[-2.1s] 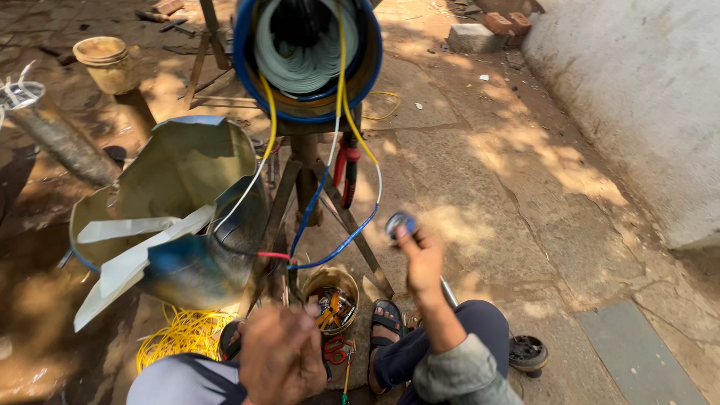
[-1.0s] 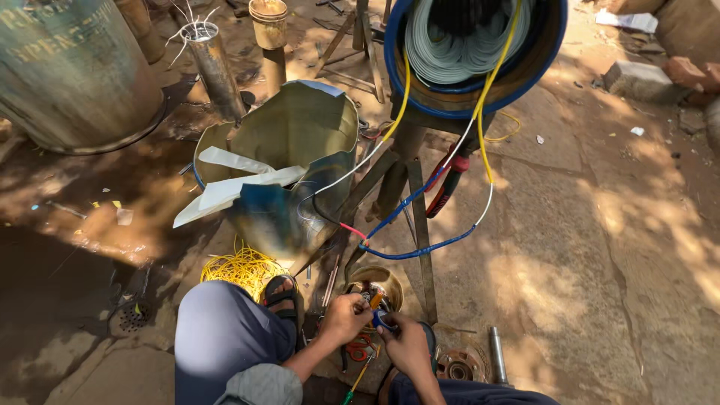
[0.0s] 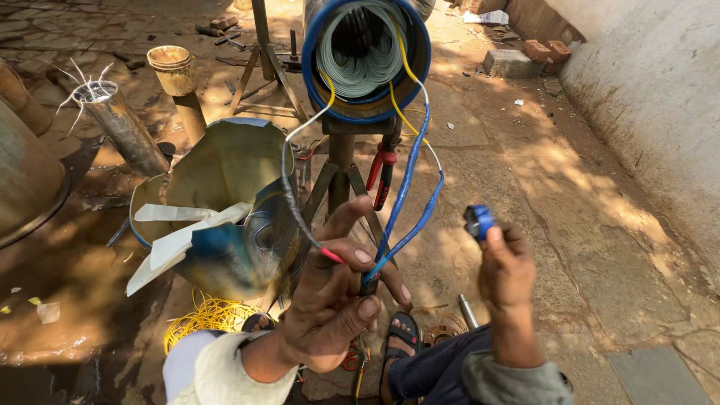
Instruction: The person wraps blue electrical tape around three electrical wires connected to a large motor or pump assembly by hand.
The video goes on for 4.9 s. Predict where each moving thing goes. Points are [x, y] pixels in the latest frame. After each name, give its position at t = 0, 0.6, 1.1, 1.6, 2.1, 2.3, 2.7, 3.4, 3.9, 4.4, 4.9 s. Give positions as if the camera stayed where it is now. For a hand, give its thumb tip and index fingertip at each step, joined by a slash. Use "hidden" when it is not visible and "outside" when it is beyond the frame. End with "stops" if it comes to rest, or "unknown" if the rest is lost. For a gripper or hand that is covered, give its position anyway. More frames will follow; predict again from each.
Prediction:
blue electrical tape roll: [479, 222] [330, 184] [354, 164] [344, 193] [357, 246] [323, 278] [325, 212] [347, 269] [379, 233] [343, 280] [338, 230]
spliced yellow, white and blue motor wires: [394, 208] [359, 222] [368, 178] [346, 168] [358, 176] [353, 193] [370, 183] [367, 203] [373, 199] [369, 199] [366, 197]
left hand: [371, 304]/[365, 261] [378, 280]/[394, 290] [344, 223]/[344, 217] [327, 213]/[316, 186] [334, 236]/[332, 223] [360, 279]/[347, 255] [351, 229]/[355, 224] [371, 281]/[358, 262] [345, 242]/[340, 231] [342, 250]/[341, 239] [344, 244]/[338, 235]
right hand: [496, 230]/[487, 221] [350, 191]/[305, 136] [361, 188]/[375, 71] [351, 220]/[352, 115] [343, 270]/[323, 156] [354, 311]/[341, 203] [333, 237]/[313, 182] [357, 307]/[378, 255] [392, 253]/[353, 216] [335, 287]/[324, 223] [348, 258]/[312, 222]

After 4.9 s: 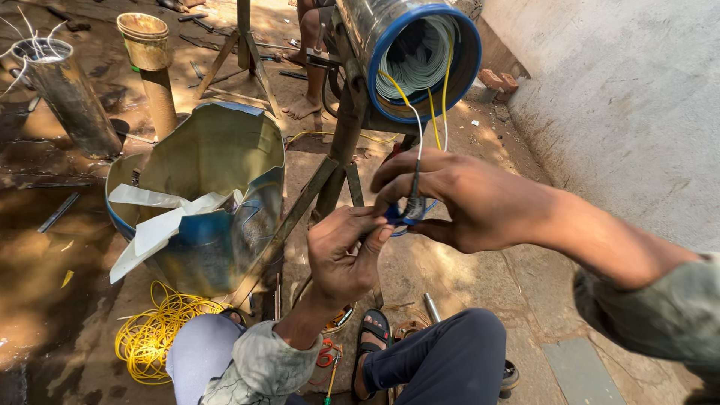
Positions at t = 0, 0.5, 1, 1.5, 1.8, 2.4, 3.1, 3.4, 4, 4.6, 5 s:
blue electrical tape roll: [405, 213] [375, 209] [396, 225] [399, 198] [439, 251] [404, 197] [436, 236] [411, 251] [432, 246] [427, 249] [431, 228]
spliced yellow, white and blue motor wires: [416, 186] [438, 138] [438, 139] [440, 152] [439, 167] [447, 149] [444, 153] [438, 170] [445, 148] [438, 149] [438, 139]
left hand: [389, 229]/[382, 220] [394, 236]/[400, 229] [399, 231]/[402, 221] [403, 232]/[406, 224] [410, 235]/[410, 223] [404, 231]/[400, 219] [410, 233]/[410, 221] [405, 237]/[412, 221] [404, 230]/[402, 220] [401, 232]/[403, 215] [406, 232]/[407, 223]
right hand: [410, 239]/[380, 204] [386, 232]/[364, 196] [438, 232]/[398, 204] [426, 233]/[405, 181] [453, 223]/[432, 213] [426, 229]/[399, 182] [457, 241]/[432, 203] [434, 244]/[417, 219] [440, 225]/[414, 194] [441, 233]/[422, 198] [441, 217]/[407, 190]

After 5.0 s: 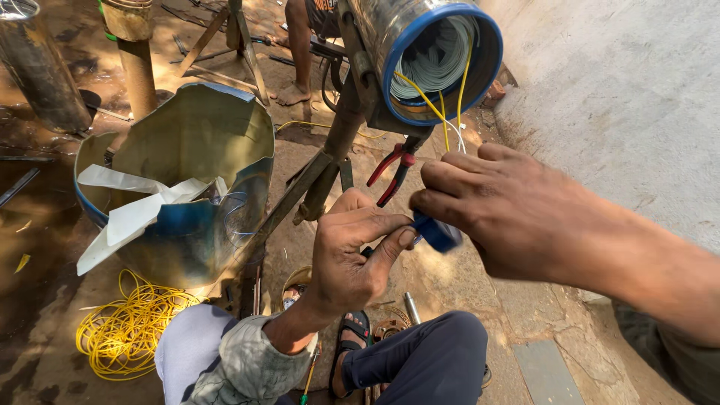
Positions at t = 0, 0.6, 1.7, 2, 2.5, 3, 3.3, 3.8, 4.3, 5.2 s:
blue electrical tape roll: [438, 231] [402, 177] [398, 185] [411, 200] [425, 228] [383, 198] [423, 211] [397, 193] [397, 193] [441, 230]
spliced yellow, white and blue motor wires: [456, 141] [436, 186] [443, 186] [435, 193] [441, 188] [430, 190] [437, 188] [436, 171] [431, 177] [418, 192]
left hand: [415, 234]/[416, 224] [405, 219]/[403, 206] [400, 228]/[401, 230] [406, 228]/[399, 237] [408, 231]/[408, 219] [411, 231]/[408, 225] [411, 229]/[409, 226] [406, 227]/[408, 225] [410, 229]/[409, 222] [391, 239]/[391, 226]
right hand: [448, 220]/[416, 191] [419, 212]/[415, 181] [423, 215]/[431, 190] [411, 219]/[393, 173] [436, 264]/[423, 233] [426, 267]/[376, 198] [437, 249]/[401, 204] [403, 197]/[384, 157] [384, 203]/[384, 170] [445, 256]/[406, 217]

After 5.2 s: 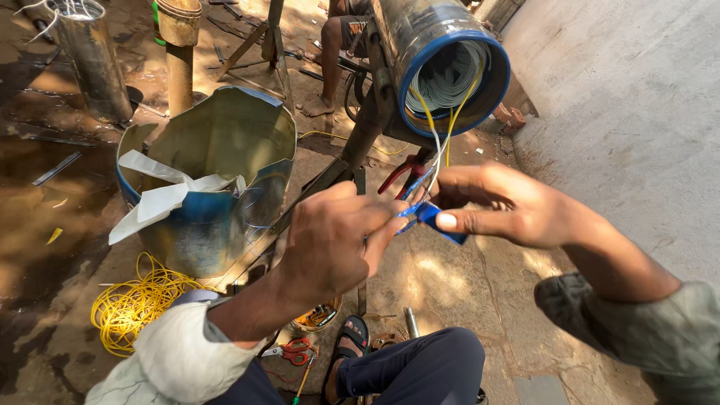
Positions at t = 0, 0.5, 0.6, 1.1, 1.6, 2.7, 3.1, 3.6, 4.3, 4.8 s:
blue electrical tape roll: [443, 223] [427, 197] [434, 213] [395, 185] [384, 173] [383, 164] [421, 197] [408, 182] [386, 174] [384, 161]
spliced yellow, white and blue motor wires: [425, 186] [420, 174] [423, 177] [419, 155] [423, 164] [417, 152] [408, 167] [397, 165] [402, 155] [409, 177]
left hand: [397, 226]/[398, 215] [389, 218]/[390, 204] [392, 218]/[392, 208] [390, 209]/[391, 200] [390, 219]/[386, 216] [386, 212]/[382, 207] [375, 201]/[380, 190] [378, 194]/[376, 189] [379, 192]/[375, 193] [383, 210]/[382, 206]
right hand: [444, 246]/[412, 209] [433, 222]/[411, 194] [445, 230]/[419, 201] [383, 160]/[377, 120] [394, 204]/[381, 169] [386, 192]/[375, 168] [435, 202]/[404, 181] [420, 200]/[393, 172] [402, 201]/[375, 150] [383, 172]/[374, 150]

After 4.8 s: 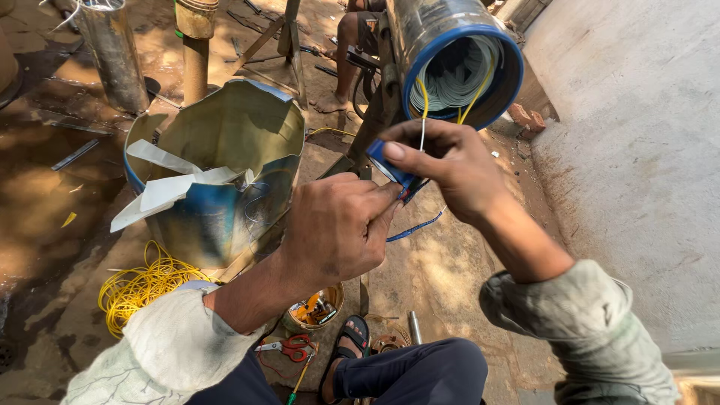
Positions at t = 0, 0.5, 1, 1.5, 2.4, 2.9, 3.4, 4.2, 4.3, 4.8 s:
blue electrical tape roll: [391, 163] [391, 160] [429, 187] [655, 94] [344, 303] [345, 303] [354, 292] [435, 200] [429, 173] [418, 194]
spliced yellow, white and blue motor wires: [419, 180] [416, 179] [423, 159] [419, 205] [403, 205] [403, 205] [403, 205] [415, 211] [445, 198] [462, 174]
left hand: [387, 212]/[386, 208] [389, 201]/[384, 202] [406, 201]/[400, 199] [410, 229]/[417, 210] [339, 294]/[338, 293] [336, 297]/[336, 292] [340, 257]/[342, 257] [407, 262]/[423, 263] [408, 237]/[420, 234] [402, 213]/[403, 177]
right hand: [390, 173]/[382, 151] [405, 180]/[393, 153] [422, 196]/[428, 176] [681, 102]/[640, 93] [343, 302]/[342, 298] [344, 305]/[346, 304] [360, 290]/[358, 299] [456, 205]/[430, 159] [434, 197]/[425, 132] [418, 222]/[438, 146]

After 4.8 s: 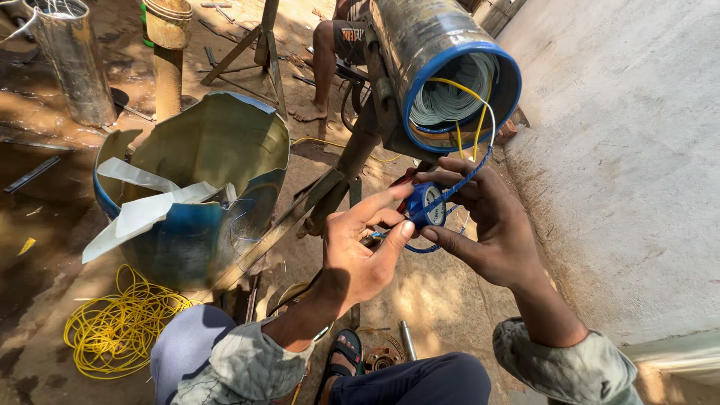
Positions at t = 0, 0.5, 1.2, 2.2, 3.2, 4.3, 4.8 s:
blue electrical tape roll: [426, 207] [433, 235] [441, 243] [429, 232] [437, 245] [441, 253] [451, 243]
spliced yellow, white and blue motor wires: [461, 183] [467, 200] [472, 206] [464, 213] [460, 201] [447, 200] [451, 207]
left hand: [408, 226]/[408, 189] [426, 250]/[428, 243] [427, 249]/[422, 246] [433, 260]/[427, 270] [431, 254]/[421, 262] [413, 254]/[419, 245] [416, 243]/[418, 232]
right hand: [427, 235]/[446, 157] [442, 279]/[438, 194] [447, 281]/[438, 227] [457, 296]/[416, 224] [452, 282]/[423, 228] [461, 290]/[431, 229] [459, 265]/[435, 225]

